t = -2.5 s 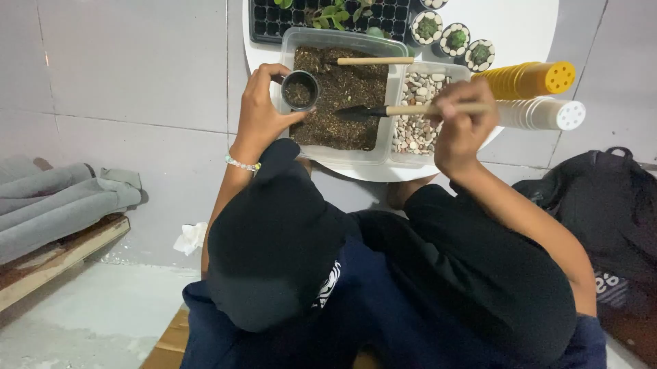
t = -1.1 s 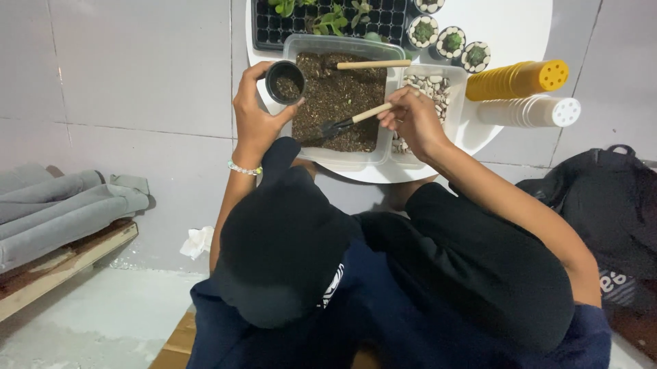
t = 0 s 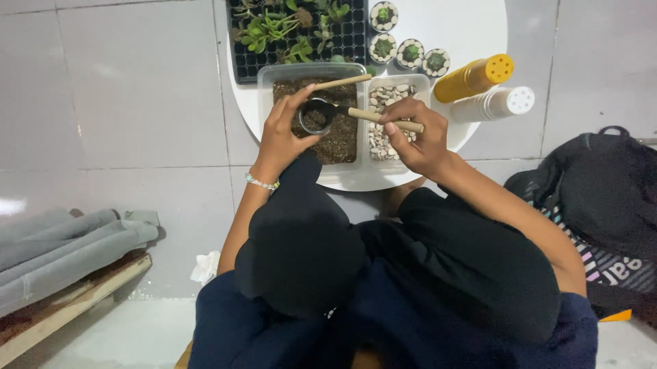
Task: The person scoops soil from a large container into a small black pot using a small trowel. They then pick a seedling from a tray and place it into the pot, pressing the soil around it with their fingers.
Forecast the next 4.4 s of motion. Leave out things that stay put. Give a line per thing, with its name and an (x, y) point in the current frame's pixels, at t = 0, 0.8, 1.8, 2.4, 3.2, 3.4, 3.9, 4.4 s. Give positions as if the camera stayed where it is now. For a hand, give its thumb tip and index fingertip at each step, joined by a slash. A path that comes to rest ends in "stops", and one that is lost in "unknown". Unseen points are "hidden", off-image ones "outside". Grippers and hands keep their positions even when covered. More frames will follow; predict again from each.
small black pot: (315, 117) (318, 119) (299, 115) (293, 114) (289, 99) (282, 95) (296, 77) (303, 95)
small wooden-handled trowel: (366, 116) (415, 92) (359, 108) (347, 130) (356, 118) (371, 111) (405, 90) (411, 89)
left hand: (324, 132)/(312, 85) (322, 138)/(318, 99) (307, 129)/(295, 96) (305, 130)/(290, 94) (299, 120)/(289, 79) (295, 117)/(282, 75) (305, 102)/(296, 59) (299, 118)/(304, 81)
right hand: (387, 120)/(382, 116) (455, 89)/(460, 82) (373, 99)/(371, 97) (353, 123)/(356, 123) (381, 110)/(380, 106) (397, 103)/(396, 95) (435, 87)/(436, 77) (447, 82)/(452, 73)

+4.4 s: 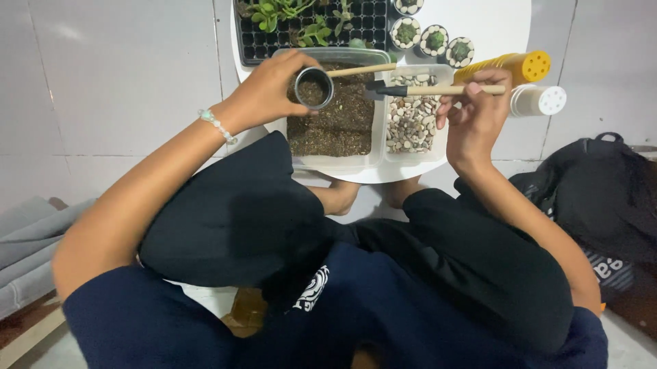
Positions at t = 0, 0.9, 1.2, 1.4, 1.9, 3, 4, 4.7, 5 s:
small black pot: (313, 88) (325, 100) (325, 109) (324, 116) (299, 109) (260, 106) (276, 106) (271, 103) (258, 99)
small wooden-handled trowel: (433, 90) (389, 91) (389, 108) (405, 115) (411, 88) (319, 115) (312, 103) (325, 102) (329, 95)
left hand: (308, 113)/(315, 73) (326, 128)/(331, 83) (328, 136)/(331, 91) (331, 142)/(328, 98) (312, 130)/(299, 90) (273, 123)/(256, 84) (292, 117)/(266, 84) (288, 118)/(256, 85) (280, 112)/(243, 83)
right hand: (473, 87)/(479, 77) (423, 85)/(433, 76) (419, 107)/(423, 97) (441, 119)/(448, 109) (444, 85)/(450, 77) (339, 108)/(334, 110) (326, 86)/(321, 92) (344, 86)/(340, 90) (361, 76)/(352, 79)

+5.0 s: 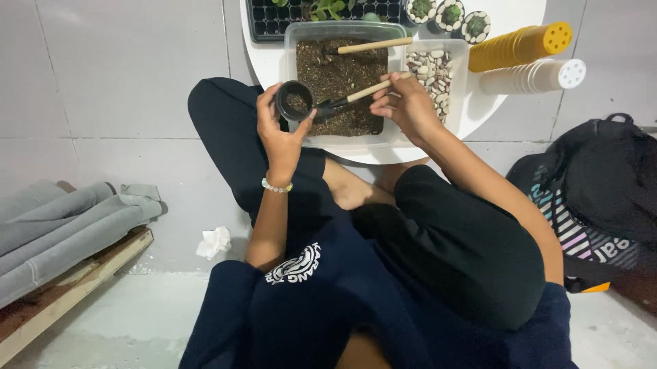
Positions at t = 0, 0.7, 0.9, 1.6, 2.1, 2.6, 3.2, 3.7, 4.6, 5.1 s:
small black pot: (294, 101) (331, 114) (332, 115) (331, 118) (334, 127) (326, 122) (296, 108) (304, 104) (335, 109) (334, 113)
small wooden-handled trowel: (361, 94) (415, 85) (409, 111) (442, 122) (429, 108) (417, 91) (346, 105) (352, 104) (431, 79) (427, 116)
left hand: (314, 113)/(280, 85) (350, 119)/(322, 94) (348, 120)/(322, 96) (346, 131)/(322, 99) (354, 148)/(327, 109) (347, 139)/(318, 103) (317, 121)/(286, 93) (323, 115)/(295, 88) (344, 125)/(326, 89) (344, 127)/(328, 91)
right hand: (397, 74)/(385, 77) (470, 70)/(452, 68) (459, 122)/(443, 114) (498, 123)/(498, 128) (469, 68)/(463, 75) (465, 60)/(455, 65) (360, 93)/(356, 96) (371, 86)/(367, 91) (484, 61)/(470, 66) (485, 149)/(462, 142)

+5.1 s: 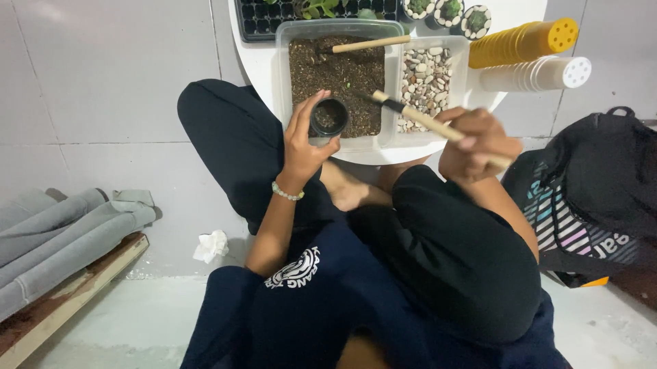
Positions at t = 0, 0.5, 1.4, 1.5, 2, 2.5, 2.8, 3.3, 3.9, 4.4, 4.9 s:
small black pot: (328, 117) (296, 118) (307, 123) (303, 122) (312, 122) (288, 116) (278, 111) (282, 111) (305, 116) (325, 125) (326, 125)
small wooden-handled trowel: (426, 121) (373, 90) (381, 101) (401, 87) (384, 110) (361, 93) (345, 102) (347, 103) (414, 81) (391, 116) (409, 90)
left hand: (339, 130)/(322, 94) (328, 126)/(295, 96) (338, 139)/(304, 103) (337, 136)/(296, 106) (341, 131)/(302, 111) (313, 120)/(282, 83) (299, 119)/(257, 85) (304, 120)/(271, 93) (321, 131)/(294, 99) (342, 142)/(318, 108) (339, 140)/(319, 106)
right hand: (486, 157)/(463, 148) (392, 84)/(388, 80) (416, 72)/(410, 78) (433, 67)/(425, 71) (414, 106)/(409, 108) (387, 83)/(381, 79) (359, 95)/(355, 90) (368, 87)/(360, 89) (461, 60)/(452, 63) (427, 118)/(417, 110) (439, 105)/(430, 98)

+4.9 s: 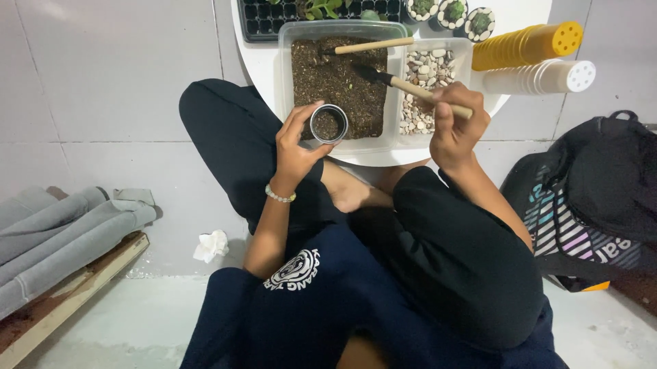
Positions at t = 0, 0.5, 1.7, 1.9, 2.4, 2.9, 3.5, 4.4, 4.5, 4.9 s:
small black pot: (328, 124) (329, 129) (293, 115) (293, 115) (289, 114) (295, 117) (326, 120) (320, 126) (320, 126) (295, 118)
small wooden-handled trowel: (413, 89) (400, 91) (356, 107) (347, 112) (351, 107) (399, 83) (400, 118) (407, 98) (401, 107) (402, 78)
left hand: (341, 139)/(322, 105) (337, 149)/(287, 88) (315, 121)/(279, 100) (314, 121)/(280, 99) (311, 120)/(276, 99) (318, 125)/(279, 103) (345, 131)/(310, 107) (346, 132)/(308, 111) (346, 131)/(308, 110) (324, 123)/(283, 100)
right hand: (443, 104)/(434, 98) (451, 76)/(437, 77) (374, 99)/(369, 95) (357, 106)/(357, 104) (374, 88)/(364, 92) (445, 62)/(429, 71) (443, 126)/(428, 120) (457, 108)/(439, 108) (450, 106)/(435, 110) (430, 83)/(426, 76)

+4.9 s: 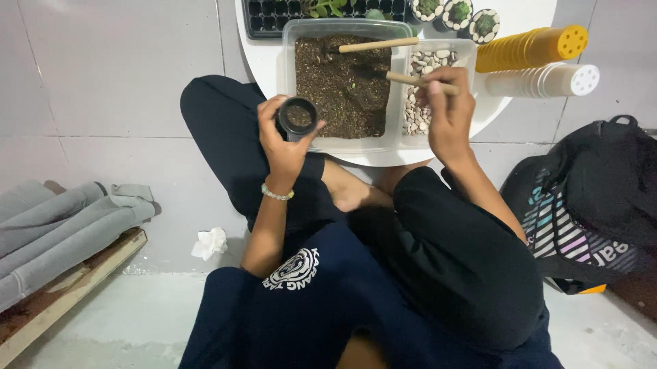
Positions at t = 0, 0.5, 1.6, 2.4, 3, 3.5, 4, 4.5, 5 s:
small black pot: (297, 117) (279, 115) (287, 118) (317, 125) (309, 124) (296, 120) (284, 119) (285, 118) (307, 119)
small wooden-handled trowel: (404, 79) (350, 85) (377, 75) (386, 125) (379, 108) (374, 80) (349, 78) (371, 74) (407, 90)
left hand: (326, 123)/(284, 99) (306, 115)/(268, 96) (311, 120)/(275, 99) (343, 135)/(307, 106) (334, 129)/(300, 105) (322, 125)/(285, 101) (310, 122)/(272, 98) (312, 123)/(271, 99) (331, 128)/(291, 105)
right hand: (433, 85)/(429, 78) (366, 102)/(359, 93) (417, 70)/(404, 69) (422, 139)/(407, 134) (419, 111)/(403, 112) (400, 86)/(390, 81) (368, 87)/(359, 80) (404, 70)/(390, 68) (457, 81)/(441, 84)

